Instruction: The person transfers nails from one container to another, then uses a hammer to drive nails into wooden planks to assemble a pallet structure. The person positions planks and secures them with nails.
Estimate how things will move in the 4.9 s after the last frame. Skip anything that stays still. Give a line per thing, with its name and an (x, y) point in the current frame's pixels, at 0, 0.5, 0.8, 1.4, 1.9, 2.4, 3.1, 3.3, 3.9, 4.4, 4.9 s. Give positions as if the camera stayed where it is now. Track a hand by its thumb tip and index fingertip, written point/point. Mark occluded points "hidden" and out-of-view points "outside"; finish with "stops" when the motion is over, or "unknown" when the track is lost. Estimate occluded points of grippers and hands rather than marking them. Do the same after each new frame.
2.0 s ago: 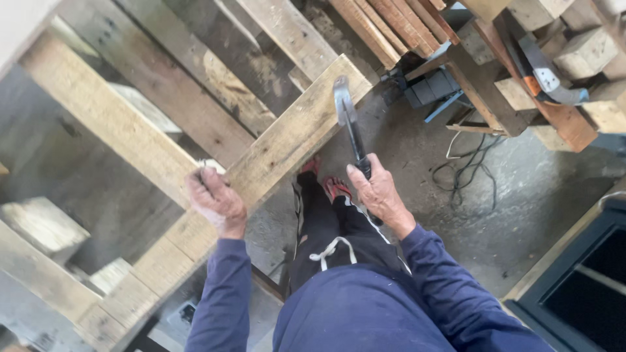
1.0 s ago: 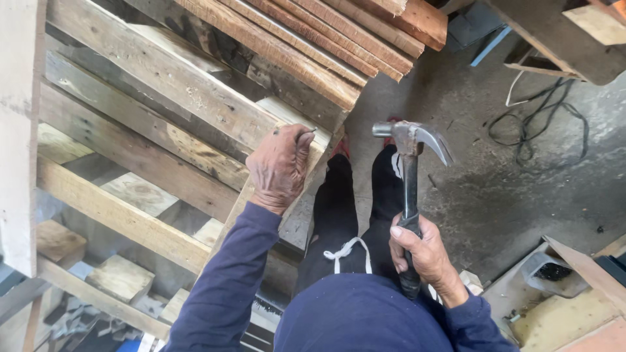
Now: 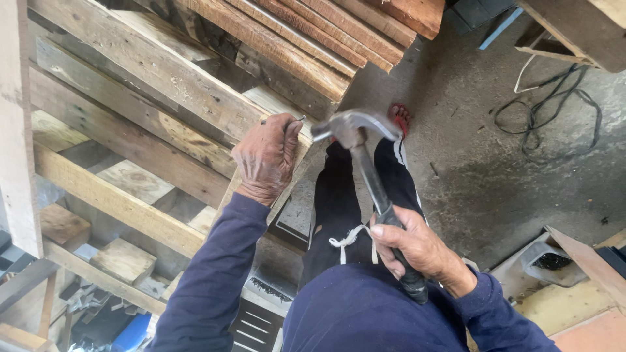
claw hammer with black grip: (374, 186) (374, 182) (370, 184) (344, 205) (341, 203) (338, 211) (352, 233) (339, 250) outside outside (351, 211)
handful of dark nails: (295, 121) (297, 122) (296, 124) (248, 124) (248, 167) (264, 158) (262, 155) (235, 148) (231, 150) (232, 149) (229, 143)
left hand: (301, 123)/(293, 121) (301, 124)/(293, 122) (301, 126)/(292, 123) (263, 117)/(256, 114) (246, 133)/(250, 137) (275, 158)/(273, 149) (266, 149)/(261, 127) (241, 141)/(236, 128) (230, 135)/(225, 128) (228, 132)/(231, 125) (235, 139)/(240, 133)
right hand: (375, 225)/(379, 234) (373, 223)/(377, 234) (372, 225)/(374, 232) (351, 244)/(358, 246) (335, 240)/(336, 222) (324, 245)/(334, 242) (324, 262)/(340, 255) (320, 284)/(330, 274) outside/(394, 329) outside/(398, 333) (345, 258)/(356, 250)

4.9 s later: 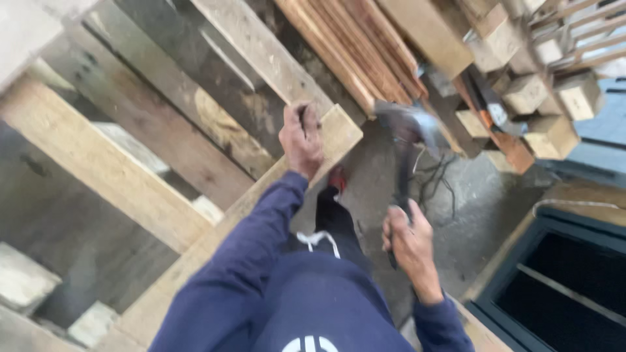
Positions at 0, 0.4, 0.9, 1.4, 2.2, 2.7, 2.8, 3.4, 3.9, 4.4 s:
claw hammer with black grip: (403, 176) (373, 183) (390, 174) (258, 287) (173, 337) (144, 350) outside outside outside outside
handful of dark nails: (302, 117) (303, 115) (290, 165) outside outside outside outside outside outside outside
left hand: (315, 113)/(314, 113) (311, 112)/(307, 105) (277, 159)/(273, 148) outside outside outside outside outside outside outside
right hand: (398, 212)/(395, 215) (370, 208)/(372, 218) (396, 198)/(399, 206) (293, 309)/(296, 298) outside/(208, 349) outside outside outside outside outside

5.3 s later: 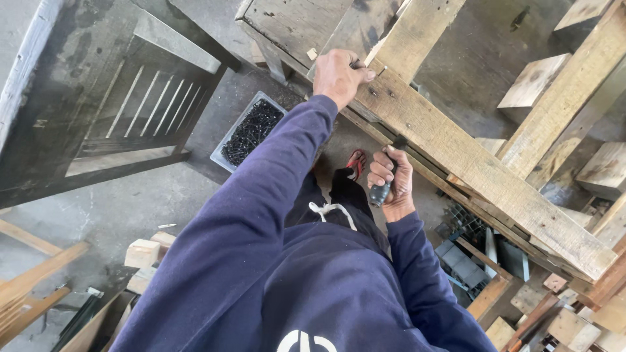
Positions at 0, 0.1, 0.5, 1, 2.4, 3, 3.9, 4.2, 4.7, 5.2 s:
claw hammer with black grip: (389, 166) (390, 167) (407, 194) (392, 187) (466, 104) (490, 111) (420, 141) (419, 135) (425, 123) (430, 116)
left hand: (372, 74)/(362, 73) (373, 75)/(364, 74) (371, 72)/(361, 70) (370, 74)/(359, 73) (372, 73)/(360, 71) (372, 73)/(355, 77) (361, 51)/(352, 52) (337, 49)/(332, 56) (330, 54)/(323, 59) (333, 58)/(325, 65)
right hand: (390, 147)/(389, 153) (390, 150)/(388, 156) (401, 202)/(396, 205) (385, 195)/(381, 201) (486, 97)/(464, 123) (495, 133)/(470, 153) (406, 173)/(412, 174) (410, 173)/(416, 175) (434, 156)/(433, 155) (438, 152)/(440, 146)

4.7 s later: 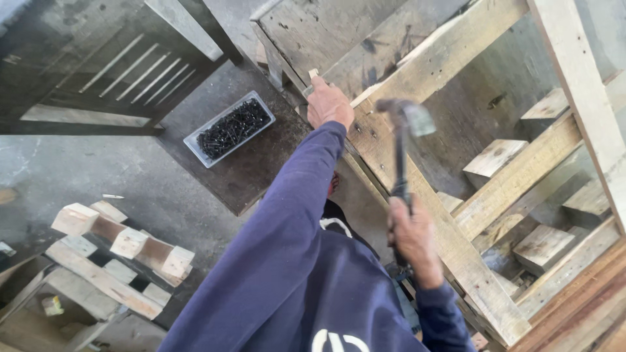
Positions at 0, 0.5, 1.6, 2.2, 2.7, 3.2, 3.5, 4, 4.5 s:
claw hammer with black grip: (400, 166) (405, 162) (380, 194) (448, 326) (508, 292) (506, 259) (521, 254) (542, 254) (564, 268)
left hand: (332, 79)/(325, 81) (334, 83)/(325, 87) (346, 87)/(338, 86) (436, 144)/(422, 147) (437, 232)/(437, 225) (419, 240)/(415, 233) (420, 243)/(415, 232) (424, 249)/(412, 235) (427, 251)/(415, 244)
right hand: (400, 198)/(400, 197) (404, 195)/(407, 190) (375, 223)/(368, 230) (427, 330)/(415, 327) (514, 304)/(486, 301) (520, 270)/(498, 283) (534, 263)/(515, 277) (551, 261)/(530, 271) (562, 286)/(543, 295)

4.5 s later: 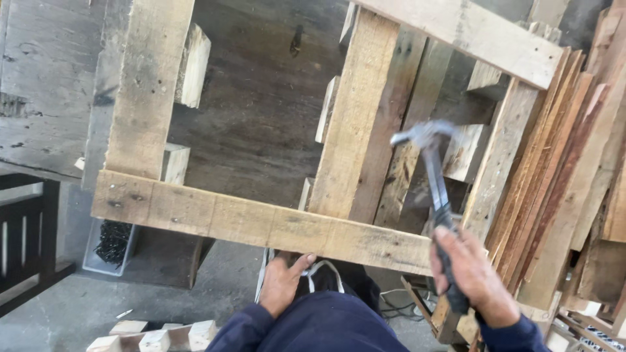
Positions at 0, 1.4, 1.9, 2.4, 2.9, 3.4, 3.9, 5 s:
claw hammer with black grip: (439, 200) (383, 205) (377, 326) (389, 351) (468, 306) (462, 297) (458, 290) (390, 303)
right hand: (441, 227)/(434, 244) (372, 249)/(375, 232) outside/(359, 342) outside (452, 313)/(450, 315) (442, 306)/(445, 309) (435, 298)/(443, 299) (373, 328)/(375, 317)

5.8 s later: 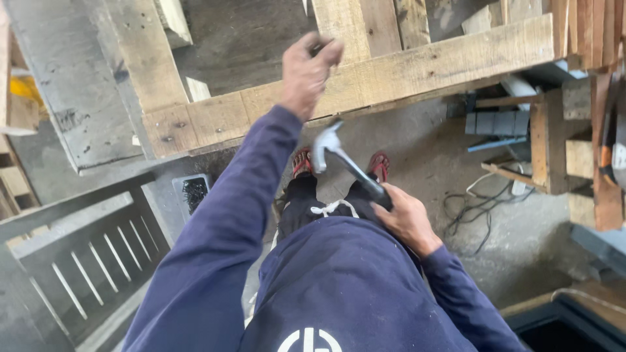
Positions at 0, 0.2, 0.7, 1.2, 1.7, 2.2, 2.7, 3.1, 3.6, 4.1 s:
claw hammer with black grip: (354, 170) (343, 161) (351, 163) (384, 180) (348, 169) (351, 170) (404, 149) (403, 143) (400, 147) (553, 234)
handful of dark nails: (317, 49) (349, 57) (341, 56) (333, 51) (339, 67) (344, 66) (359, 79) (359, 86) (334, 75) (316, 60)
left hand: (342, 48)/(337, 53) (371, 56)/(361, 56) (365, 57)/(356, 58) (356, 49)/(351, 53) (358, 66)/(354, 68) (363, 66)/(360, 66) (375, 86)/(372, 79) (378, 89)/(376, 84) (348, 69)/(357, 57) (322, 46)/(326, 45)
right hand: (374, 203)/(382, 181) (354, 181)/(363, 161) (371, 191)/(378, 170) (402, 214)/(406, 197) (368, 192)/(374, 169) (371, 203)/(379, 181) (399, 179)/(396, 186) (398, 176)/(396, 184) (403, 177)/(402, 183) (421, 171)/(416, 177)

